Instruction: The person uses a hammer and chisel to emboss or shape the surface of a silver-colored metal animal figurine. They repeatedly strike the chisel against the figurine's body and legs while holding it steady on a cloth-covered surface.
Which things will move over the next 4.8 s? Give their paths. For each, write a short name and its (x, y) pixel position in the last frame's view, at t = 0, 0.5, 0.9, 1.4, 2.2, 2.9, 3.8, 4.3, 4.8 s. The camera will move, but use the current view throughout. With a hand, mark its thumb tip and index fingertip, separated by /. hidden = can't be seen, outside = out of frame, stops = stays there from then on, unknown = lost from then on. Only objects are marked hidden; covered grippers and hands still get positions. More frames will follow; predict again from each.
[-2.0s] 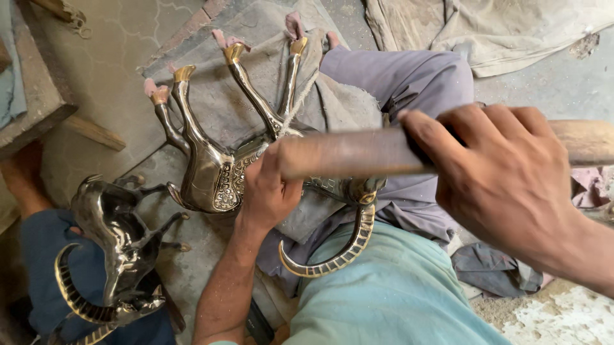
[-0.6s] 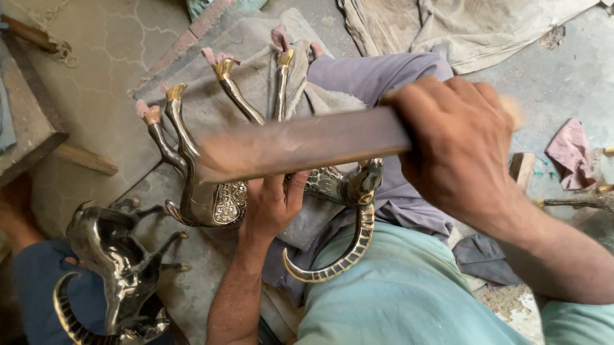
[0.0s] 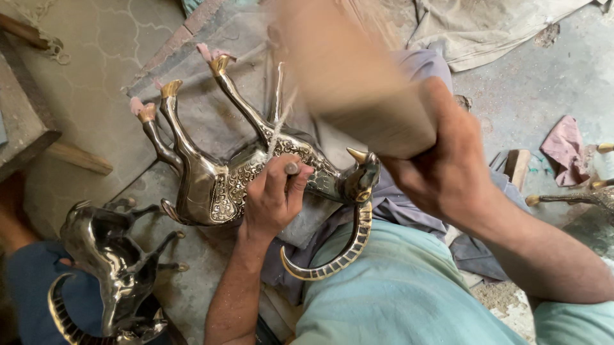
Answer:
wooden mallet stick: (369, 96) (354, 148) (382, 159) (384, 168) (456, 125) (409, 83) (441, 112) (443, 117) (429, 77)
small metal chisel: (291, 171) hidden hidden hidden (313, 152) (321, 144) hidden hidden (310, 140)
left hand: (309, 170)/(295, 159) (305, 176)/(298, 158) (303, 183)/(301, 172) (305, 183)/(304, 166) (334, 158)/(314, 140) (336, 151)/(318, 135) (335, 154)/(318, 136) (334, 156)/(321, 146) (329, 145)/(310, 129)
right hand: (379, 139)/(399, 107) (395, 151)/(388, 123) (404, 147)/(402, 126) (405, 162)/(405, 144) (446, 161)/(458, 122) (446, 103)/(431, 52) (463, 109)/(441, 89) (457, 112)/(436, 94) (462, 97)/(454, 66)

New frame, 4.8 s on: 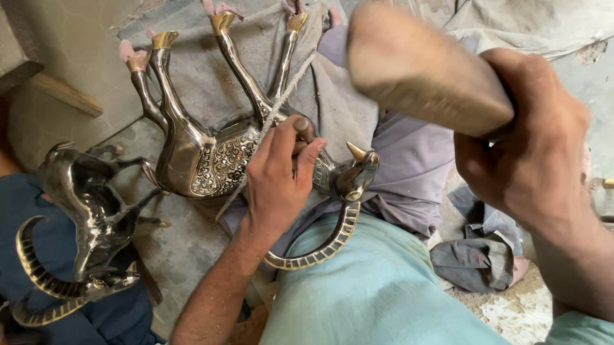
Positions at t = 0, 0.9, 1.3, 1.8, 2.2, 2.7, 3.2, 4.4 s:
wooden mallet stick: (446, 86) (442, 120) (430, 113) (459, 110) (422, 103) (416, 77) (438, 113) (422, 129)
small metal chisel: (301, 132) (312, 133) (292, 141) (302, 155) (303, 156) (305, 156) hidden hidden
left hand: (322, 141)/(303, 120) (326, 144)/(312, 121) (313, 153)/(296, 136) (319, 164)/(302, 142) (321, 163)/(304, 151) (320, 163)/(304, 147) (321, 163)/(307, 146) (319, 166)/(307, 152)
right hand: (479, 116)/(479, 79) (458, 125)/(447, 88) (464, 140)/(458, 92) (469, 110)/(452, 77) (429, 106)/(416, 77) (438, 121)/(419, 77) (437, 122)/(421, 73) (439, 145)/(429, 96)

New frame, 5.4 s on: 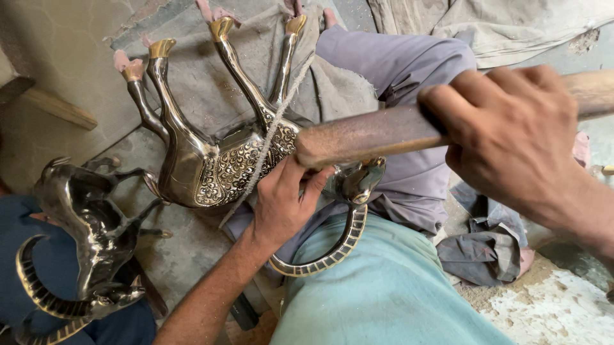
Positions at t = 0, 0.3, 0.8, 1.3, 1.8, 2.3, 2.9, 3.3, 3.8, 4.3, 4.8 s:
wooden mallet stick: (451, 120) (424, 115) (447, 130) (453, 130) (462, 130) (469, 134) (449, 119) (406, 156) (422, 142) (470, 119) (408, 156)
small metal chisel: hidden (314, 162) (315, 164) (317, 166) (318, 167) (307, 161) (337, 162) (338, 162) (339, 162) (341, 161) (337, 158)
left hand: (330, 171)/(316, 154) (328, 172)/(315, 153) (329, 172)/(320, 152) (331, 171)/(322, 154) (329, 169)/(315, 157) (326, 166)/(309, 149) (340, 177)/(336, 149) (342, 175)/(338, 153) (341, 176)/(340, 153) (340, 177)/(342, 151) (338, 175)/(345, 145)
right hand: (452, 126)/(436, 91) (442, 130)/(438, 101) (464, 135)/(454, 106) (466, 136)/(452, 108) (480, 126)/(464, 99) (488, 132)/(475, 112) (420, 168)/(444, 135) (422, 170)/(424, 135) (416, 161)/(431, 134) (400, 168)/(416, 157) (426, 169)/(424, 144)

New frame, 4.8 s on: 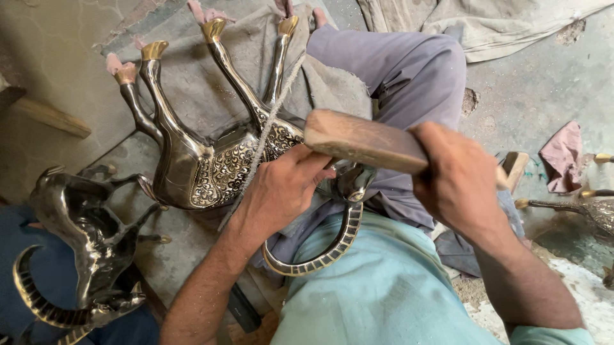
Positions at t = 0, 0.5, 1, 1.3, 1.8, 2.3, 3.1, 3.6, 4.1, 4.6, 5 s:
wooden mallet stick: (398, 151) (433, 117) (451, 100) (402, 133) (423, 123) (416, 124) (416, 129) (420, 122) (417, 101) (404, 108) (411, 106)
small metal chisel: (328, 155) (324, 152) (327, 151) (326, 150) (206, 240) (213, 235) (241, 162) (273, 146) hidden hidden hidden
left hand: (330, 173)/(335, 142) (332, 166)/(325, 137) (331, 165)/(328, 138) (331, 166)/(324, 141) (221, 233)/(205, 230) (226, 232)/(209, 222) (269, 169)/(244, 147) (296, 147)/(277, 127) (300, 151)/(286, 138) (293, 157)/(291, 149) (299, 153)/(284, 138)
right hand: (416, 163)/(413, 139) (419, 154)/(443, 127) (415, 142)/(448, 102) (434, 167)/(437, 136) (402, 146)/(423, 128) (399, 147)/(420, 133) (399, 152)/(423, 135) (418, 168)/(433, 127) (436, 98)/(415, 58) (438, 106)/(397, 57) (409, 102)/(398, 66)

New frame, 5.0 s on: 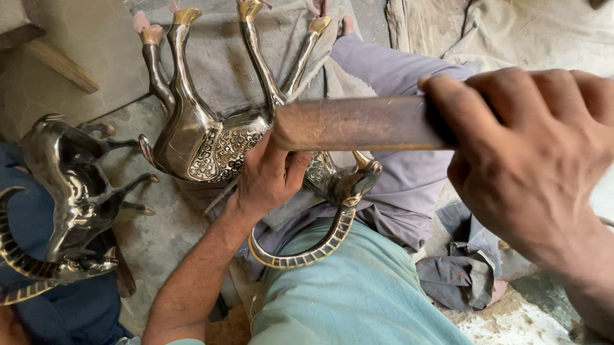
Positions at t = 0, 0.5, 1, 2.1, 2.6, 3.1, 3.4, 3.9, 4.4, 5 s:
wooden mallet stick: (441, 123) (412, 122) (440, 131) (457, 132) (418, 119) (412, 130) (408, 151) (418, 147) (403, 131) (400, 130)
left hand: (313, 150)/(302, 131) (309, 153)/(304, 127) (309, 150)/(301, 129) (304, 142)/(286, 128) (343, 149)/(340, 129) (340, 149)/(337, 129) (333, 155)/(338, 139) (339, 150)/(339, 129) (337, 146)/(336, 126) (338, 147)/(337, 124)
right hand: (439, 118)/(440, 80) (440, 122)/(448, 90) (466, 130)/(468, 111) (428, 135)/(426, 98) (416, 164)/(448, 147) (432, 166)/(453, 132) (436, 166)/(450, 135) (440, 169)/(457, 135) (432, 165)/(456, 136) (433, 168)/(453, 139)

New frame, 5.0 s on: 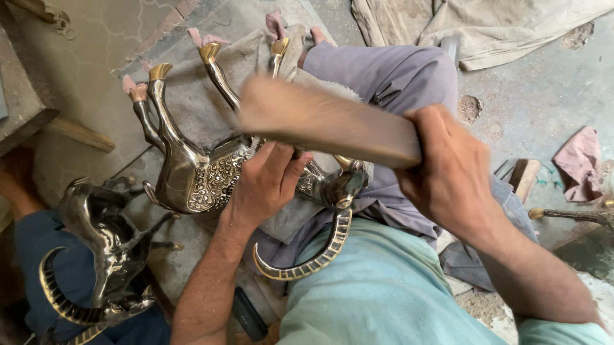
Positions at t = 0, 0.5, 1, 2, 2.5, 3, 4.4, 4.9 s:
wooden mallet stick: (355, 129) (332, 151) (414, 138) (419, 167) (425, 165) (436, 171) (444, 164) (425, 168)
small metal chisel: hidden hidden (251, 155) (341, 167) (343, 169) (344, 171) (338, 156) (341, 163)
left hand: (306, 158)/(300, 138) (296, 169)/(289, 158) (278, 153)/(264, 145) (319, 178)/(342, 158) (325, 181)/(343, 160) (324, 181)/(343, 163) (332, 174)/(344, 146) (335, 175)/(343, 154)
right hand: (397, 158)/(405, 126) (391, 164)/(387, 119) (433, 171)/(455, 139) (421, 185)/(429, 155) (420, 194)/(428, 162) (420, 195)/(426, 170) (451, 183)/(462, 157) (436, 179)/(439, 150)

